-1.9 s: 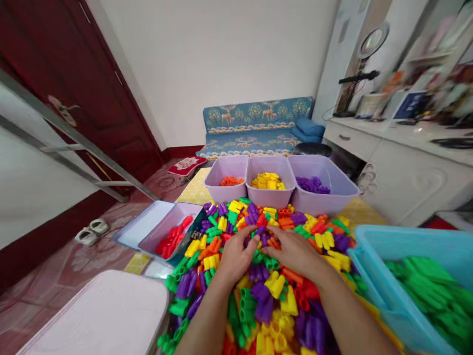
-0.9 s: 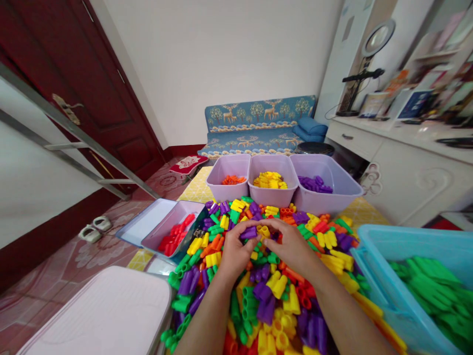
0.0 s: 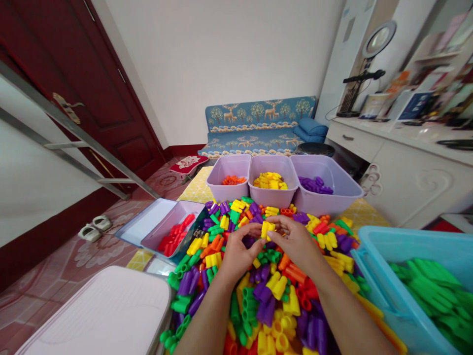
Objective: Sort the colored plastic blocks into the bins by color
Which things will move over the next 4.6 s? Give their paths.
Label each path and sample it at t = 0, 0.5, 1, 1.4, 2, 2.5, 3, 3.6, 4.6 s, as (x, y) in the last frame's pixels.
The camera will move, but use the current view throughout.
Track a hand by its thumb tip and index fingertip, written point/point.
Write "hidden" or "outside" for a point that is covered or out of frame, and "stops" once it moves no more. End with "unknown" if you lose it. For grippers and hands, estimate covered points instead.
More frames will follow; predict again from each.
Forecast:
yellow plastic block: (268, 230) (265, 231) (263, 230) (264, 227) (268, 275) hidden hidden hidden hidden
left hand: (266, 240)/(265, 229) (261, 234)/(262, 229) (259, 233)/(261, 230) (258, 232)/(257, 228) (256, 231)/(257, 229) (256, 236)/(254, 217) (255, 241)/(258, 224) (258, 241)/(259, 229) (254, 228)/(259, 232)
right hand: (270, 232)/(265, 221) (265, 232)/(262, 228) (267, 233)/(264, 230) (269, 229)/(267, 226) (274, 266)/(273, 271) (275, 226)/(274, 211) (265, 240)/(265, 220) (266, 241)/(261, 236) (268, 250)/(261, 243)

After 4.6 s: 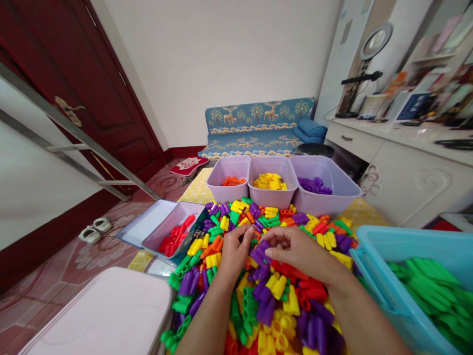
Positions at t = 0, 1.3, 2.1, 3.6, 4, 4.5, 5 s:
green plastic block: hidden hidden hidden (250, 236) (250, 236) (260, 242) (283, 209)
purple plastic block: hidden hidden hidden (245, 233) (245, 233) (253, 232) (255, 229)
left hand: (254, 228)/(259, 232) (243, 225)/(248, 222) (259, 235)/(256, 225) (182, 222)/(197, 224) (230, 219)/(232, 219) (255, 237)/(257, 226) (255, 231)/(254, 223)
right hand: (268, 250)/(261, 243) (270, 237)/(263, 224) (261, 236)/(258, 227) (258, 238)/(253, 234) (266, 234)/(262, 230) (262, 246)/(256, 225) (284, 213)/(286, 208)

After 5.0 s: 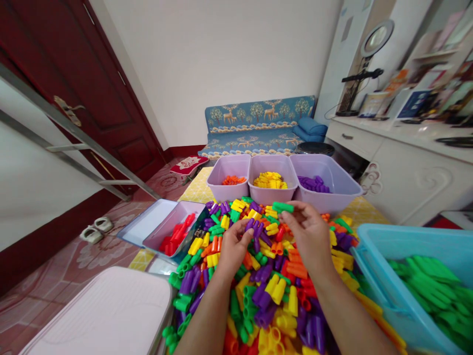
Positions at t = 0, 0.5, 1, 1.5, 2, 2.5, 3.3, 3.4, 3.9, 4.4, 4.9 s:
green plastic block: (283, 207) (457, 251) hidden hidden hidden hidden hidden hidden hidden hidden hidden
purple plastic block: (255, 228) (255, 230) (256, 225) (262, 233) (308, 173) hidden hidden hidden hidden hidden hidden
yellow plastic block: hidden hidden hidden hidden hidden (271, 229) (277, 226) (276, 225) (284, 232) hidden hidden
left hand: (255, 229)/(254, 222) (258, 232)/(253, 227) (256, 229)/(254, 221) (248, 223)/(252, 236) (244, 223)/(250, 227) (249, 242)/(248, 217) (253, 229)/(251, 215) (254, 231)/(251, 217) (258, 230)/(258, 228) (271, 256)/(276, 239) (250, 231)/(249, 224)
right hand: (284, 212)/(286, 206) (454, 234)/(412, 203) (262, 231)/(262, 217) (267, 235)/(262, 230) (312, 201)/(313, 192) (270, 243)/(269, 215) (269, 231)/(266, 218) (268, 230)/(266, 216) (281, 217)/(275, 224) (282, 221)/(279, 213) (281, 241)/(275, 241)

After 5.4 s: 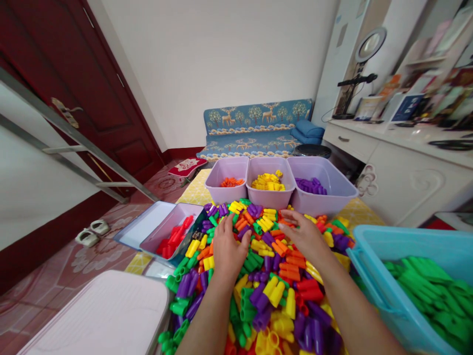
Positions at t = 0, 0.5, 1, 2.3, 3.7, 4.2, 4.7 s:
green plastic block: hidden hidden hidden (269, 238) (360, 195) (461, 221) (467, 224)
left hand: (247, 231)/(235, 215) (254, 246)/(254, 220) (258, 235)/(258, 228) (259, 240)/(259, 227) (265, 247)/(265, 238) stops
right hand: (280, 223)/(280, 212) (268, 247)/(258, 225) (268, 243)/(264, 225) (266, 242)/(266, 215) (349, 201)/(353, 198) outside/(433, 212) outside/(448, 201)

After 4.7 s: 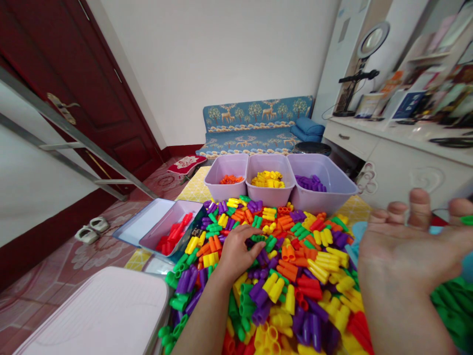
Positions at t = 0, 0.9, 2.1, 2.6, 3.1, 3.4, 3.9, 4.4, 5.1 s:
green plastic block: hidden hidden (262, 226) (325, 193) (451, 212) hidden hidden hidden hidden
green plastic block: (258, 239) (256, 237) (251, 223) (252, 222) (252, 224) (254, 224) (259, 226) stops
left hand: (264, 243)/(265, 235) (260, 243)/(264, 233) (251, 227)/(247, 215) (251, 227)/(247, 216) (252, 228)/(249, 217) stops
right hand: outside/(449, 198) (438, 205)/(410, 197) (265, 230)/(260, 222) (320, 201)/(324, 197) (466, 217)/(422, 187) (339, 195)/(334, 192) (262, 231)/(258, 224) (261, 228)/(259, 220) (262, 228)/(262, 217)

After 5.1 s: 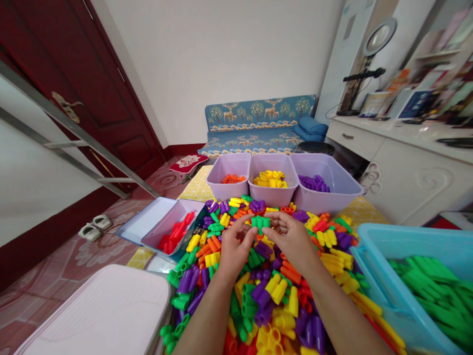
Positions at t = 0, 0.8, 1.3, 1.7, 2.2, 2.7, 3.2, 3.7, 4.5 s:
green plastic block: (261, 223) (261, 223) (262, 223) (267, 235) (309, 186) hidden hidden hidden hidden
purple plastic block: hidden hidden hidden hidden hidden (265, 250) (261, 237) (261, 228) (261, 227)
left hand: (257, 229)/(254, 217) (257, 229)/(255, 218) (257, 230)/(255, 219) (251, 225)/(250, 217) (249, 227)/(250, 223) (261, 246)/(261, 234) (254, 243)/(263, 226) (258, 233)/(256, 222) (265, 238)/(259, 220)
right hand: (264, 228)/(265, 217) (265, 225)/(265, 217) (265, 226)/(264, 222) (271, 234)/(274, 237) (285, 209)/(282, 204) (272, 261)/(266, 248) (266, 245)/(261, 234) (262, 235)/(263, 234) (260, 228)/(260, 237)

